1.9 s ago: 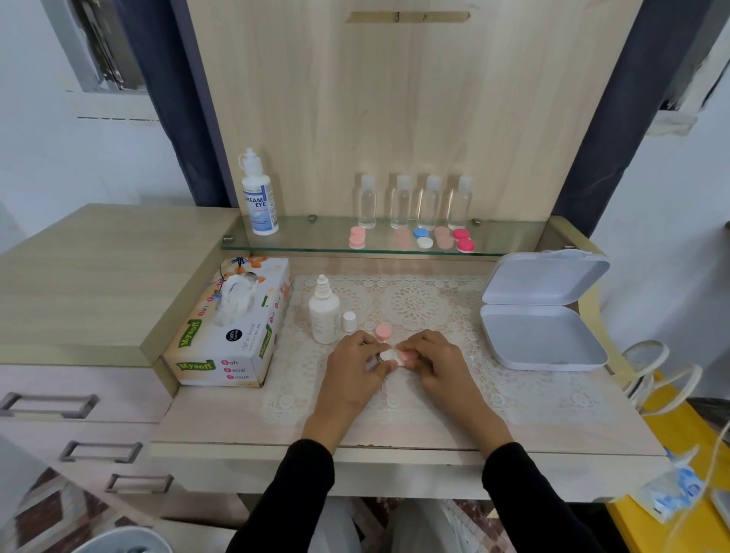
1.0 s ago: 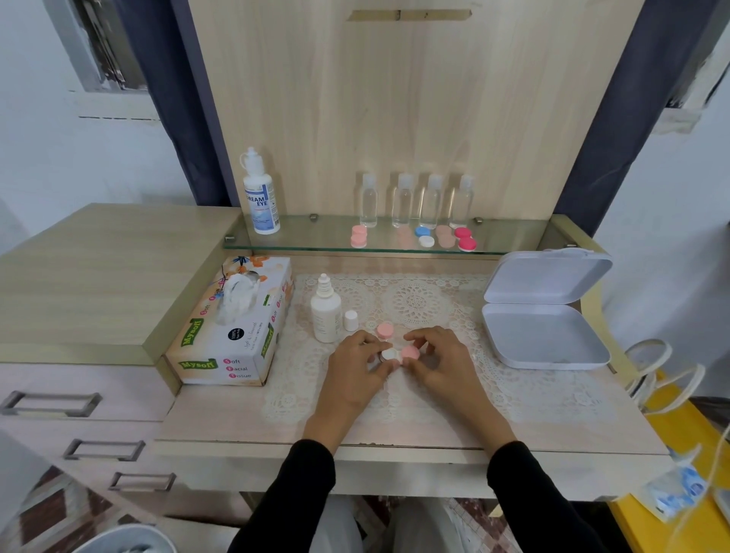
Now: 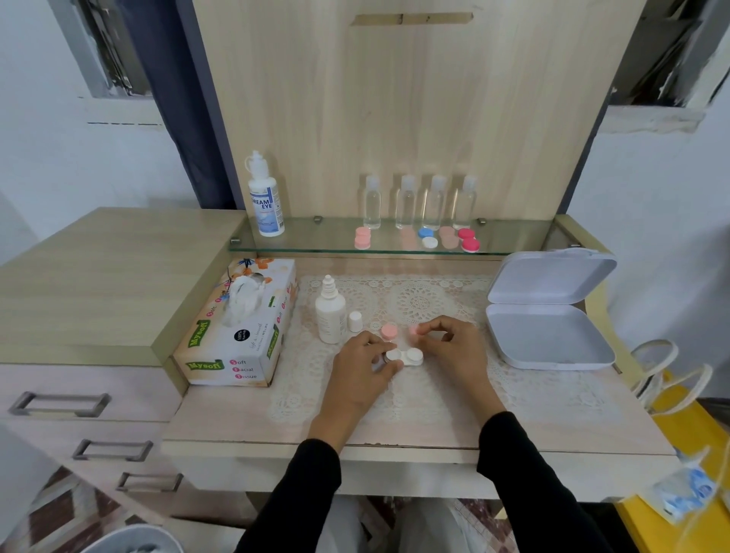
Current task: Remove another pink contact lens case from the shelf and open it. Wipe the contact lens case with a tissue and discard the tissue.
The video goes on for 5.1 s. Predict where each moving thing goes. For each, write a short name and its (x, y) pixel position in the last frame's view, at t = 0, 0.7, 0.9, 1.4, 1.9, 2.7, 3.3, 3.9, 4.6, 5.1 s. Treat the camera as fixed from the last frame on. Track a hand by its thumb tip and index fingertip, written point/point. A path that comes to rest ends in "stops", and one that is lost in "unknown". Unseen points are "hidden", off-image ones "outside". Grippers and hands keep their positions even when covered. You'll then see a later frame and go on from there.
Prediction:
white contact lens case base: (404, 357) (405, 356) (404, 356) (407, 349) (492, 308) (520, 326) (493, 317) (410, 357) stops
left hand: (402, 359)/(395, 341) (402, 359)/(393, 345) (395, 365)/(387, 348) (393, 364)/(375, 330) (392, 364)/(374, 327) (392, 364)/(373, 328) (393, 364)/(374, 328) (395, 363)/(381, 330) (263, 293)/(281, 281) (234, 280)/(238, 282)
right hand: (415, 334)/(417, 333) (409, 365)/(410, 347) (409, 364)/(410, 347) (416, 358)/(415, 340) (497, 318)/(505, 309) (533, 337)/(526, 325) (498, 330)/(509, 313) (418, 361)/(420, 349) stops

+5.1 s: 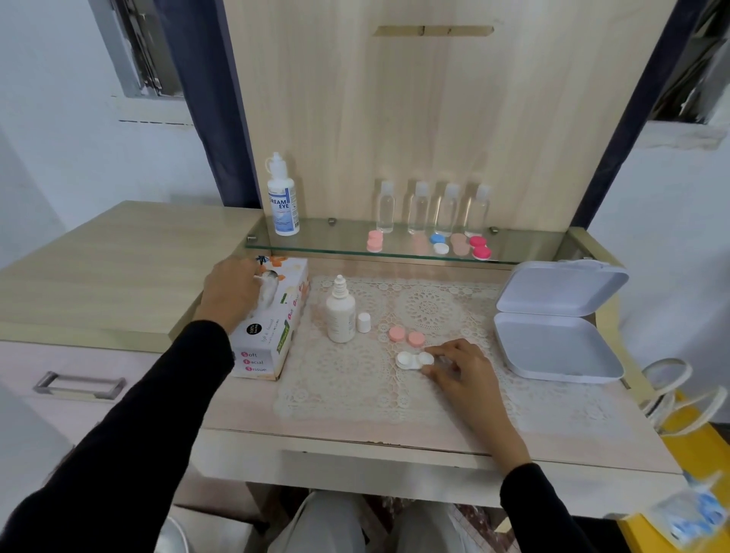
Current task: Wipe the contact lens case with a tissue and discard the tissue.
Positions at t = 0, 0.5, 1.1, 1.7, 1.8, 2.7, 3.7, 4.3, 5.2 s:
white tissue: (266, 288) (255, 279) (243, 296) (279, 281) (329, 322) (411, 363) (411, 359) (409, 366) (408, 365)
left hand: (249, 276)/(253, 278) (240, 242)/(239, 241) (245, 280)/(240, 274) (272, 259)/(285, 251) (322, 299)/(335, 295) (406, 363)/(406, 359) (401, 362)/(419, 337) (400, 369)/(415, 350) (407, 350)/(414, 340)

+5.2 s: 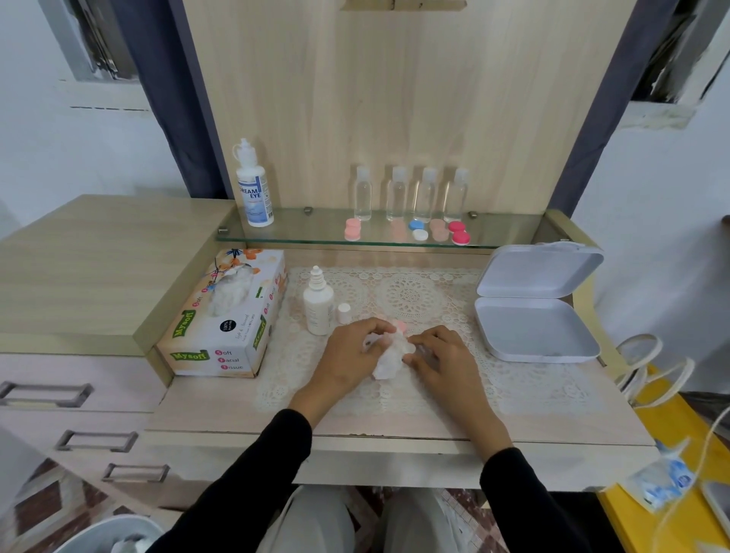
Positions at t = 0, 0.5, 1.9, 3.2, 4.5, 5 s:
white tissue: (390, 355) (394, 353) (388, 352) (429, 344) (415, 341) (408, 349)
left hand: (388, 339)/(395, 329) (401, 357)/(400, 340) (371, 341)/(388, 339) (393, 358)/(392, 334) stops
right hand: (405, 355)/(408, 341) (408, 355)/(408, 340) (408, 356)/(408, 341) (436, 333)/(436, 327) (419, 338)/(420, 334) (409, 354)/(411, 358)

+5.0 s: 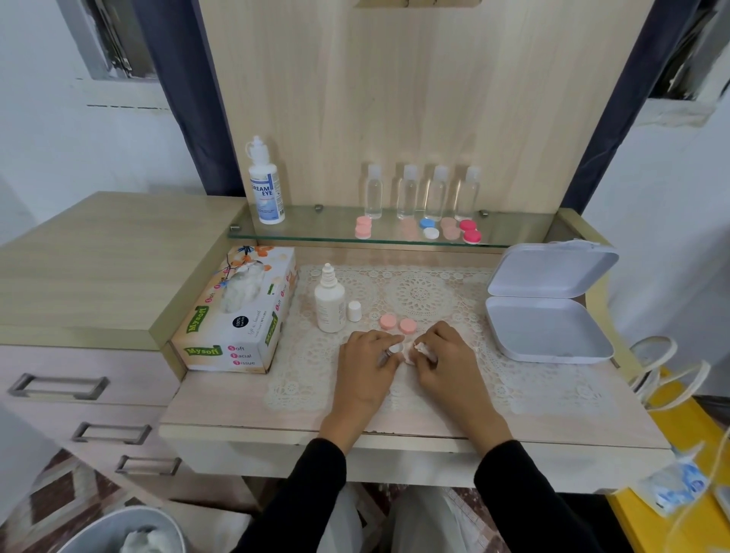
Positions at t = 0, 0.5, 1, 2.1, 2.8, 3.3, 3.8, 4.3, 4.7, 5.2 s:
white tissue: (419, 348) (421, 341) (417, 342) (444, 344) (424, 348) (433, 342) (434, 333) (397, 337) (284, 356) (107, 451)
left hand: (401, 352)/(404, 333) (402, 352)/(404, 334) (402, 352)/(400, 338) (405, 343)/(401, 324) (400, 348)/(399, 325) (398, 348)/(393, 322) (393, 357)/(393, 330) (349, 355)/(357, 341) (247, 372)/(257, 366) (76, 460)/(90, 446)
right hand: (420, 353)/(421, 356) (426, 333)/(422, 331) (421, 335)/(413, 336) (441, 340)/(432, 338) (423, 327)/(403, 339) (435, 327)/(421, 345) (434, 329)/(439, 319) (400, 335)/(406, 325) (286, 359)/(291, 334) (120, 452)/(108, 434)

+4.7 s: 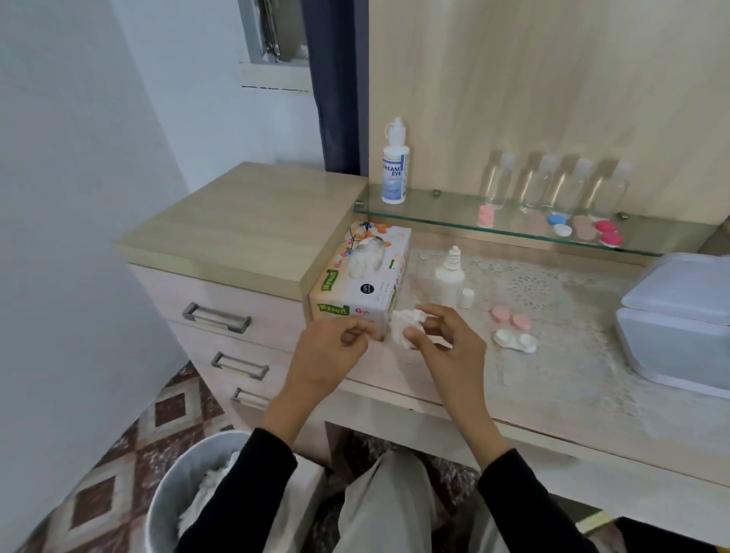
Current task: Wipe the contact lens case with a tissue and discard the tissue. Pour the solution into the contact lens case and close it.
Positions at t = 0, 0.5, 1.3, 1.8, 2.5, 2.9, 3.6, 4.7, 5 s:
white tissue: (407, 326) (253, 377) (213, 475) hidden hidden hidden hidden hidden hidden
small white dropper bottle: (449, 279) (449, 279) (449, 279) (449, 279) (449, 279) (445, 278) (466, 320) (477, 315) (473, 314)
left hand: (369, 335)/(376, 332) (225, 379)/(237, 370) (157, 458)/(178, 442) (274, 360)/(291, 349) (461, 314)/(427, 277) (464, 294)/(442, 267) (455, 329)/(468, 295) (460, 308)/(474, 296) (459, 312)/(477, 295)
right hand: (407, 330)/(417, 307) (261, 381)/(255, 363) (218, 462)/(209, 447) (324, 357)/(313, 345) (529, 352)/(537, 327) (515, 347)/(521, 332) stops

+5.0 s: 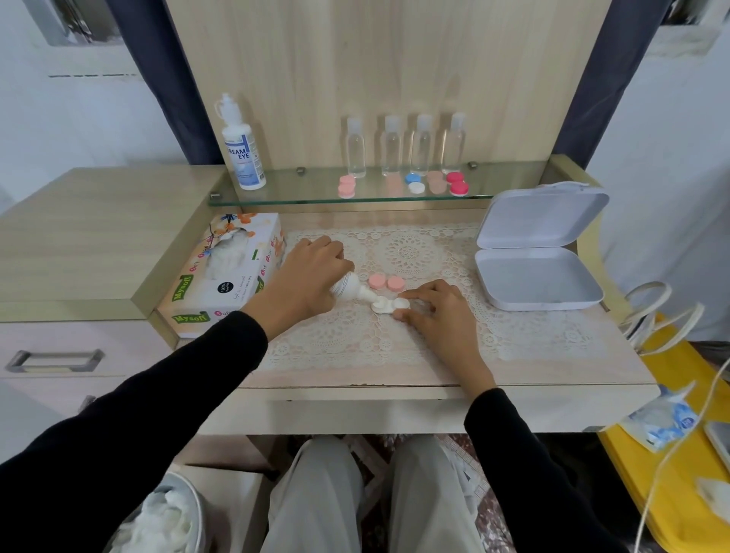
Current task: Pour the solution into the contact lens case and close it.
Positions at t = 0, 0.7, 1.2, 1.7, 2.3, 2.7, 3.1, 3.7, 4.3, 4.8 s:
pink lens case cap: (378, 280) (378, 280) (378, 280) (378, 280) (378, 280) (378, 280) (378, 280) (374, 294) (380, 304) (380, 302)
small white dropper bottle: (348, 286) (369, 283) (373, 283) (365, 285) (295, 272) stops
left hand: (333, 288)/(349, 266) (347, 286)/(368, 262) (353, 277)/(374, 261) (348, 292)/(365, 267) (316, 280)/(289, 259) (309, 285)/(272, 255) (351, 296)/(377, 269) (372, 295)/(376, 282) (377, 307)/(383, 294) (383, 307)/(384, 292)

